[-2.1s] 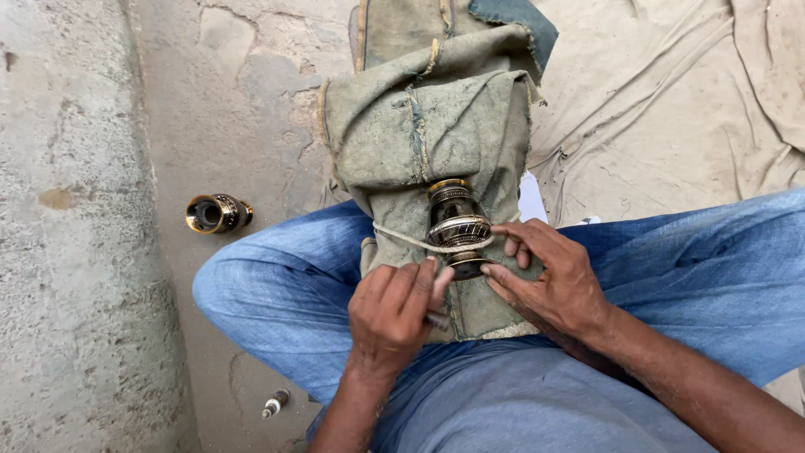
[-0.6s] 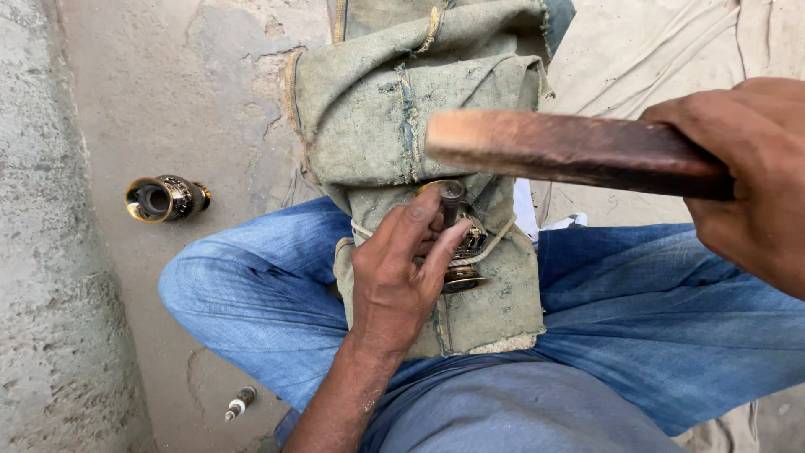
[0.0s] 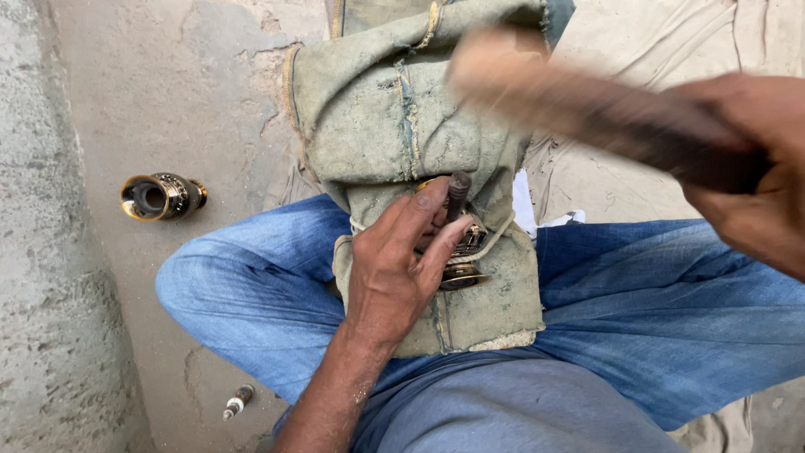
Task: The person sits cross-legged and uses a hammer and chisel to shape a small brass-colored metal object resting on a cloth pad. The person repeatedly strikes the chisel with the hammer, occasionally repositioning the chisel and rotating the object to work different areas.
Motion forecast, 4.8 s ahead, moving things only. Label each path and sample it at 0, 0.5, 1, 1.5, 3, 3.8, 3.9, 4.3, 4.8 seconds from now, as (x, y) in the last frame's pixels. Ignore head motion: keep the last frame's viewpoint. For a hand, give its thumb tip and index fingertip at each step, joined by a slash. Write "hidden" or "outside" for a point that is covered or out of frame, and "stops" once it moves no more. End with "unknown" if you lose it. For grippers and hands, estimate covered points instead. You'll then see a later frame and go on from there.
wooden mallet stick: (623, 120) (647, 124) (577, 135) (569, 160) (515, 134) (516, 120) (477, 113) (493, 153) (511, 160)
small steel chisel: (455, 199) (463, 203) (415, 204) (427, 214) (412, 209) (401, 215) (394, 214) (406, 218) (404, 222)
left hand: (470, 227)/(451, 179) (469, 230)/(456, 185) (445, 225)/(413, 185) (448, 228)/(415, 188) (439, 227)/(408, 192) (428, 231)/(402, 216) (426, 231)/(401, 218) (428, 230)/(402, 205) (428, 233)/(400, 208)
right hand: (686, 167)/(675, 121) (671, 172)/(670, 122) (664, 144)/(651, 97) (629, 136)/(617, 103) (620, 114)/(574, 74) (603, 107)/(554, 73) (587, 101)/(529, 65) (570, 105)/(523, 82) (618, 145)/(567, 98)

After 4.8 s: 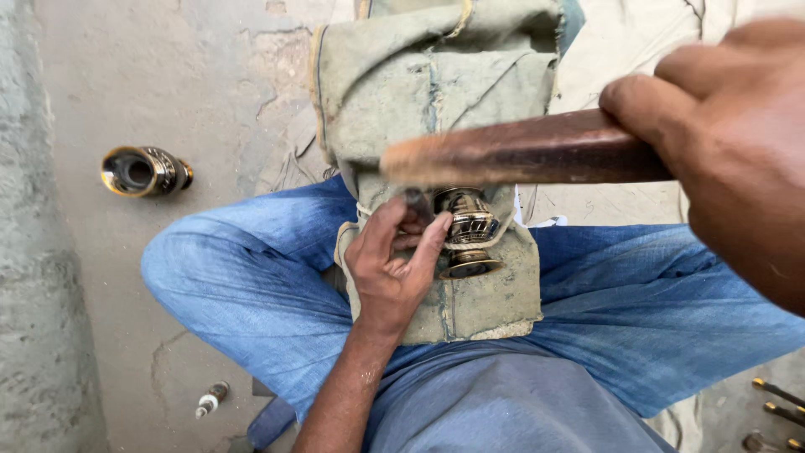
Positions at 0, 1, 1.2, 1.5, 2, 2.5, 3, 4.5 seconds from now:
wooden mallet stick: (541, 148) (666, 166) (686, 145) (639, 207) (629, 220) (681, 172) (625, 209) (621, 268)
small steel chisel: (421, 209) (516, 187) (519, 189) (518, 195) (528, 199) (538, 185) (545, 192) (562, 206)
left hand: (444, 221)/(418, 194) (514, 213)/(514, 171) (517, 215)/(520, 169) (518, 216)/(523, 171) (520, 221)/(525, 181) (532, 213)/(539, 173) (535, 219)/(545, 178) (540, 229)/(557, 197)
right hand: (648, 139)/(606, 89) (664, 232)/(672, 165) (652, 235)/(653, 170) (668, 252)/(673, 177) (666, 280)/(676, 218) (655, 272)/(679, 220) (644, 292)/(667, 253) (616, 338)/(633, 301)

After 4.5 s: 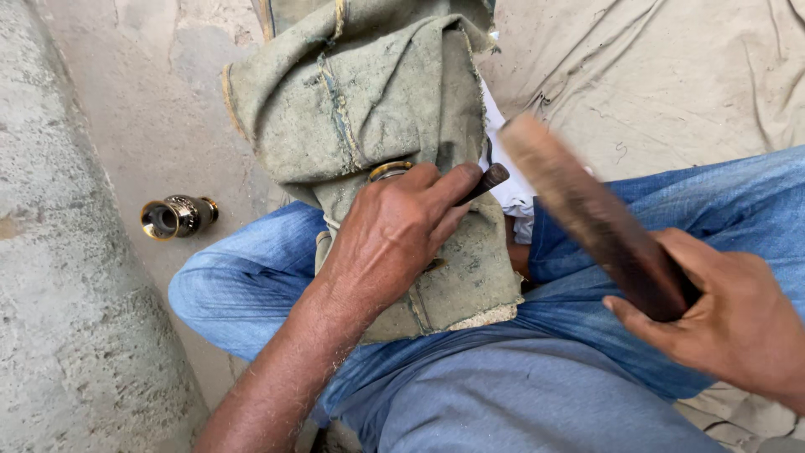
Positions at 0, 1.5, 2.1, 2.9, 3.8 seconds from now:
wooden mallet stick: (604, 226) (681, 249) (516, 148) (692, 52) (741, 45)
small steel chisel: (482, 185) (498, 198) (358, 243) (409, 182) (415, 183)
left hand: (464, 212)/(473, 176) (478, 215)/(501, 183) (375, 262)/(367, 228) (419, 207)/(396, 161) (420, 207)/(406, 168)
right hand: (604, 305)/(623, 261) (594, 319)/(614, 285) (529, 237)/(513, 185) (668, 169)/(672, 133) (704, 151)/(706, 119)

